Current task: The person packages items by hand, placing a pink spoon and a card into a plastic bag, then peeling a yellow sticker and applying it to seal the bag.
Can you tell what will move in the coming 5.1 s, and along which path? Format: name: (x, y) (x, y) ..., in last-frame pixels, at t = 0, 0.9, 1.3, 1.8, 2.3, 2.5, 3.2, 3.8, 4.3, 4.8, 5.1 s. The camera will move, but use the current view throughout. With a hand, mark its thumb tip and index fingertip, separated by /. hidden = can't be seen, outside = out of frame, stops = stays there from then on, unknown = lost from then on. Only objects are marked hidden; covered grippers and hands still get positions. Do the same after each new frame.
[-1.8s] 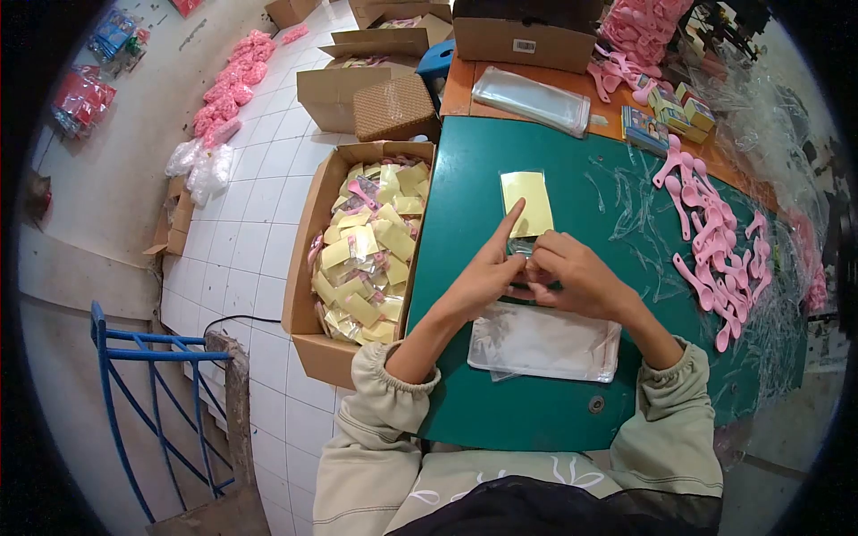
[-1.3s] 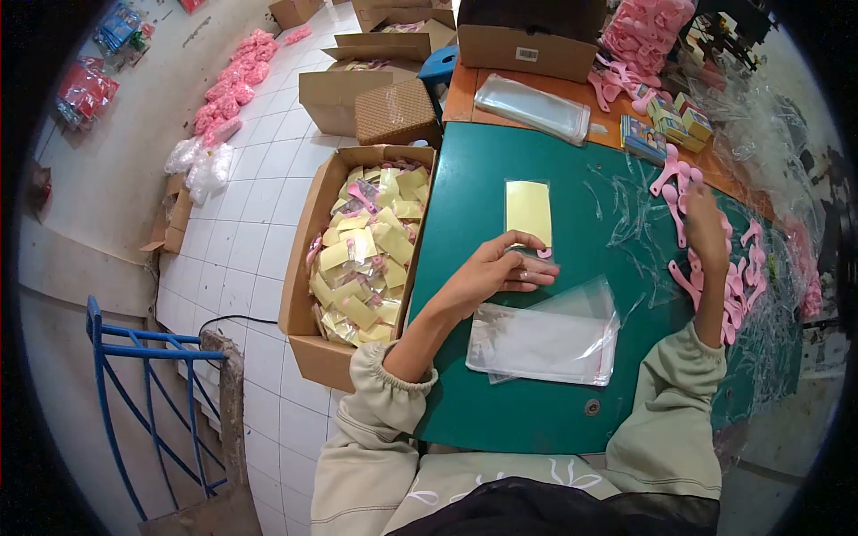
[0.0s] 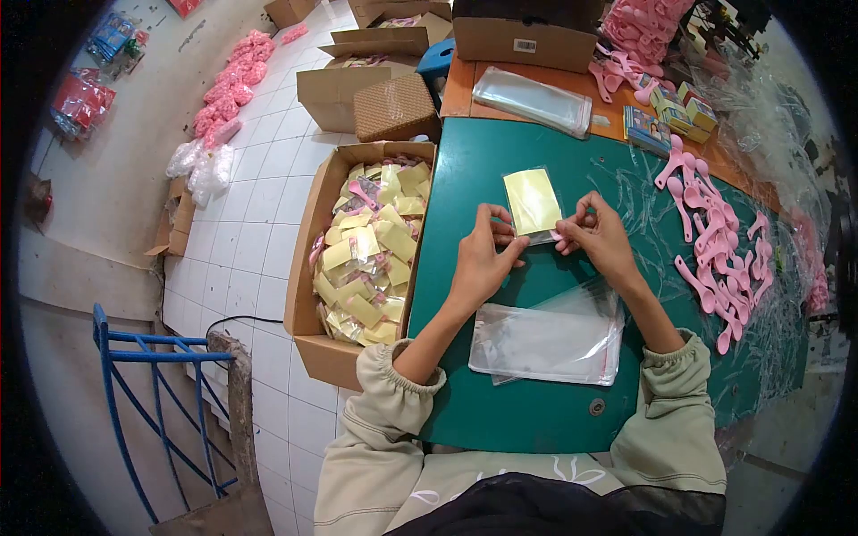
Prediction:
clear plastic bag: (574, 310) (574, 310) (574, 312) (560, 294) (557, 278) (567, 266) (579, 262) (457, 178) (516, 198) (535, 201) (548, 211)
pink plastic spoon: hidden hidden hidden (617, 289) (620, 209) (609, 227) (564, 269) (460, 178) (497, 215) (515, 222) (527, 230)
picture card with yellow back: hidden hidden hidden hidden hidden hidden hidden (642, 126) (645, 122) (620, 165) (596, 199)
left hand: (526, 236)/(510, 222) (381, 217)/(357, 189) (581, 300)/(570, 280) (570, 256)/(567, 250) (570, 245)/(566, 229) (573, 244)/(572, 229) (576, 221)/(590, 223) (413, 66)/(471, 71) (535, 154)/(552, 172) (552, 161)/(563, 182) (574, 185)/(576, 196)
right hand: (562, 221)/(572, 216) (704, 209)/(703, 202) (730, 191)/(728, 183) (645, 270)/(636, 265) (653, 191)/(664, 170) (636, 204)/(648, 182) (650, 223)/(666, 203) (664, 124)/(675, 119) (668, 127)/(671, 120) (655, 162)/(659, 151) (619, 197)/(627, 187)

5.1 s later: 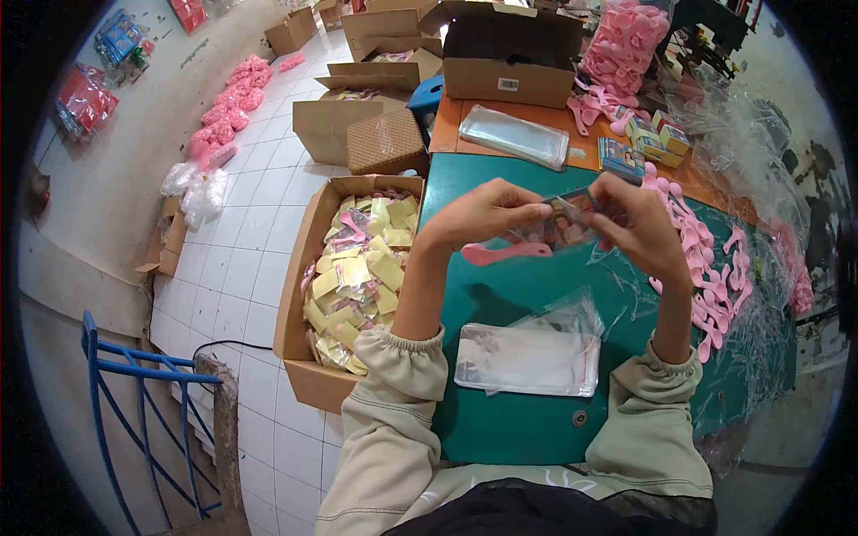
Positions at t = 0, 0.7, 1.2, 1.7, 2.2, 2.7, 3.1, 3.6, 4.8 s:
clear plastic bag: (523, 234) (523, 250) (529, 237) (532, 248) (515, 231) (533, 209) (528, 212) (520, 229) (515, 223)
pink plastic spoon: (505, 252) (510, 266) (517, 252) (521, 264) (538, 241) (551, 224) (544, 228) (530, 243) hidden
picture card with yellow back: (566, 221) (529, 243) (530, 229) (527, 240) (509, 209) (534, 187) (526, 190) (522, 208) (517, 208)
left hand: (546, 211)/(549, 221) (556, 224)/(556, 223) (535, 227)/(540, 207) (546, 231)/(537, 211) (513, 216)/(517, 219) (522, 265)/(512, 240) (521, 266)/(517, 252) (507, 255)/(514, 266) (470, 232)/(510, 266)
right hand: (586, 219)/(593, 210) (566, 236)/(570, 225) (569, 228)/(566, 221) (557, 241)/(557, 229) (532, 259)/(526, 234) (551, 199)/(553, 184) (546, 201)/(546, 187) (531, 236)/(532, 217) (508, 269)/(513, 259)

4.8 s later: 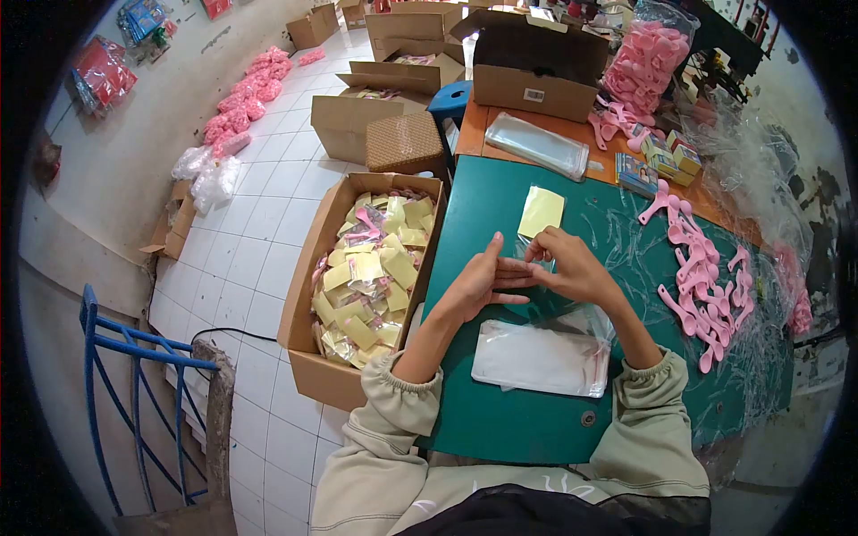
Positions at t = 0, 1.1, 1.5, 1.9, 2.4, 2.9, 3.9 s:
picture card with yellow back: (542, 212) (533, 223) (537, 224) (539, 227) (533, 229) (534, 230) hidden
left hand: (497, 231)/(531, 267) (520, 252)/(536, 267) (525, 254)/(540, 264) (531, 271)/(528, 262) (528, 269)/(521, 266) (524, 261)/(516, 257) (568, 317)/(556, 302)
right hand: (531, 269)/(535, 260) (661, 239)/(663, 235) (564, 280)/(565, 251) (565, 270)/(567, 263) (560, 259)/(561, 259) (559, 256)/(562, 249) (671, 211)/(672, 209)

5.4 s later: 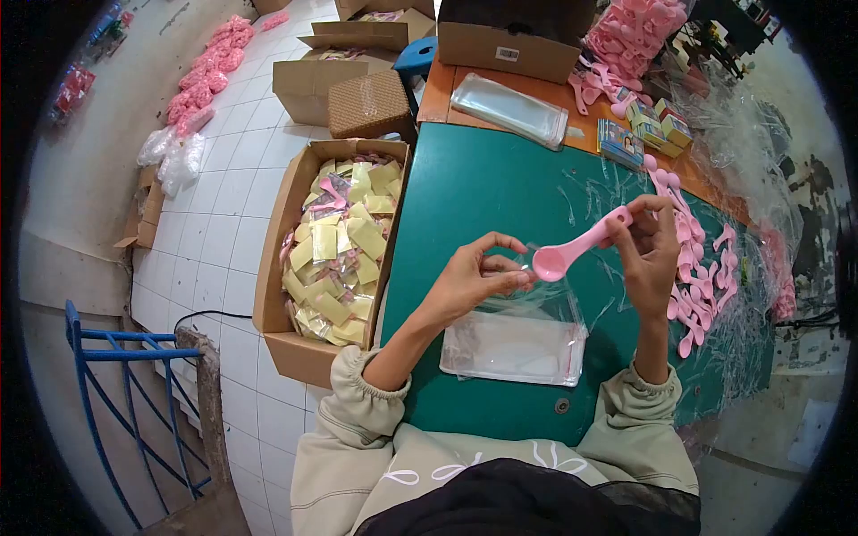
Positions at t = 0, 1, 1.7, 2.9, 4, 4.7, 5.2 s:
clear plastic bag: (530, 288) (471, 263) (485, 289) (522, 322) (528, 297) (488, 235) (487, 234)
pink plastic spoon: (581, 244) (451, 305) (448, 327) (496, 341) (514, 309) (508, 253) (507, 252)
picture card with yellow back: (619, 141) (619, 141) (651, 141) (548, 320) (515, 287) (486, 215) (486, 216)
left hand: (526, 277)/(522, 251) (437, 258)/(467, 263) (449, 281)/(474, 282) (508, 312)/(512, 306) (471, 311)/(471, 289) (475, 296)/(467, 250) (473, 301)/(471, 254)
right hand: (612, 219)/(630, 208) (640, 132)/(646, 139) (682, 148)/(686, 137) (576, 318)/(579, 301) (557, 301)/(559, 290) (500, 305)/(496, 288) (492, 301)/(495, 286)

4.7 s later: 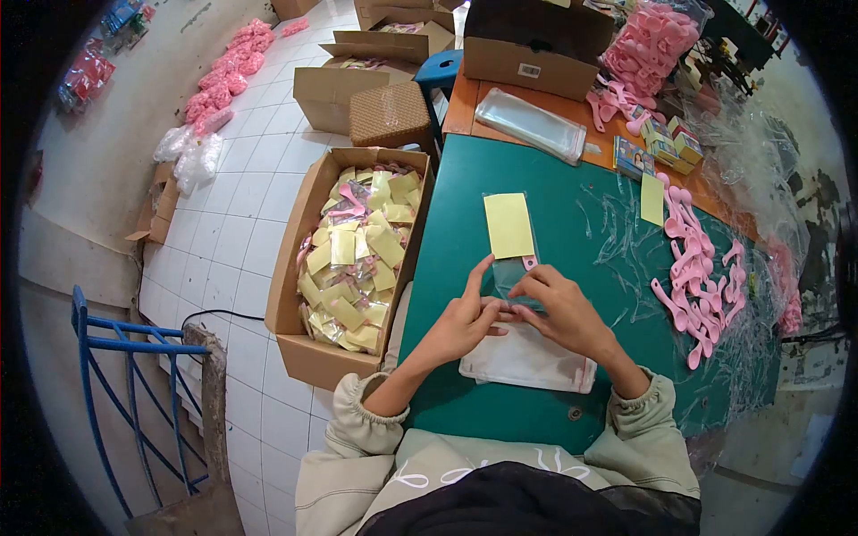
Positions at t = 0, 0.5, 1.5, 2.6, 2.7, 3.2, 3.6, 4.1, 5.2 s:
clear plastic bag: (511, 244) (510, 243) (511, 258) (511, 247) (508, 246) (500, 245) (498, 247) (463, 235) hidden
pink plastic spoon: (530, 261) (529, 260) (527, 275) (531, 272) (529, 273) (523, 272) (521, 273) (483, 267) hidden
picture card with yellow back: (508, 225) (508, 226) (508, 240) (508, 241) (506, 240) (498, 239) (496, 241) (458, 229) hidden
clear plastic bag: hidden hidden hidden hidden hidden hidden hidden (536, 349) (544, 333)
left hand: (496, 302)/(490, 257) (494, 306)/(494, 262) (492, 291)/(496, 262) (502, 290)/(494, 285) (500, 290)/(493, 285) (495, 284)/(487, 273) (492, 282)/(484, 272) (454, 270)/(446, 239) (547, 299)/(552, 278)
right hand: (520, 311)/(517, 294) (513, 307)/(516, 293) (609, 314)/(611, 303) (543, 282)/(547, 276) (542, 271)/(544, 272) (535, 263)/(539, 264) (532, 267)/(530, 256) (609, 240)/(603, 228) (714, 220)/(718, 212)

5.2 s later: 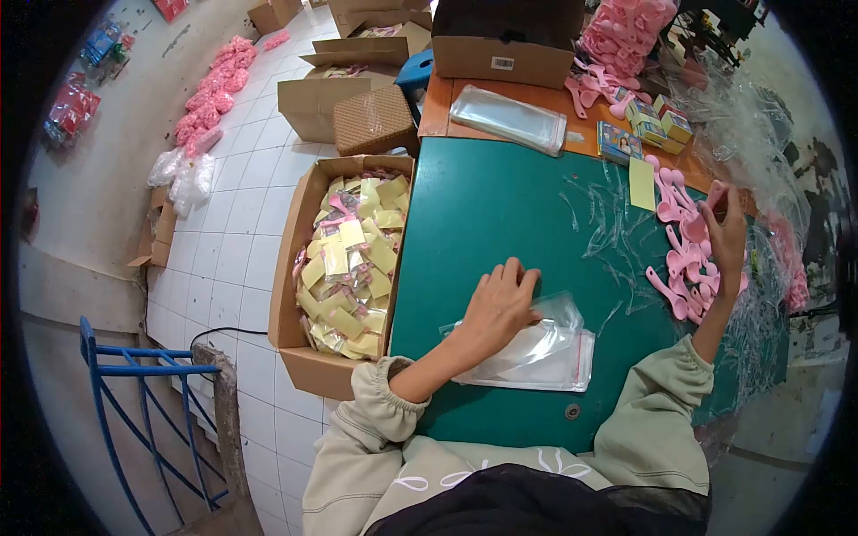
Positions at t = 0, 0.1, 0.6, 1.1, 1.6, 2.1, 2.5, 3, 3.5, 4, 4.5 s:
picture card with yellow back: (642, 184) (642, 184) (642, 184) (642, 184) (642, 184) (642, 184) (642, 184) (641, 199) (648, 212) (588, 264) (550, 263)
clear plastic bag: (530, 335) (528, 336) (527, 298) (530, 280) (535, 283) (537, 283) (460, 295) (461, 306) (509, 321) (521, 303) (512, 271)
pink plastic spoon: (705, 205) (699, 208) (579, 269) (575, 242) (549, 266) (538, 281) (479, 311) (469, 318) (487, 353) (502, 332) (502, 301)
left hand: (533, 299)/(536, 278) (536, 309)/(540, 289) (535, 288)/(526, 286) (524, 267)/(528, 264) (529, 264)/(536, 258) (525, 272)/(540, 279) (445, 279)/(496, 285) (443, 278)/(491, 295) (506, 290)/(540, 303) (514, 269)/(542, 280) (489, 253)/(522, 252)
right hand: (707, 201)/(711, 192) (705, 192)/(709, 176) (588, 243)/(591, 224) (603, 221)/(612, 203) (577, 243)/(584, 226) (584, 254)/(588, 243) (660, 180)/(666, 163) (650, 196)/(647, 170) (663, 205)/(659, 190) (596, 243)/(599, 174) (557, 268)/(555, 210)

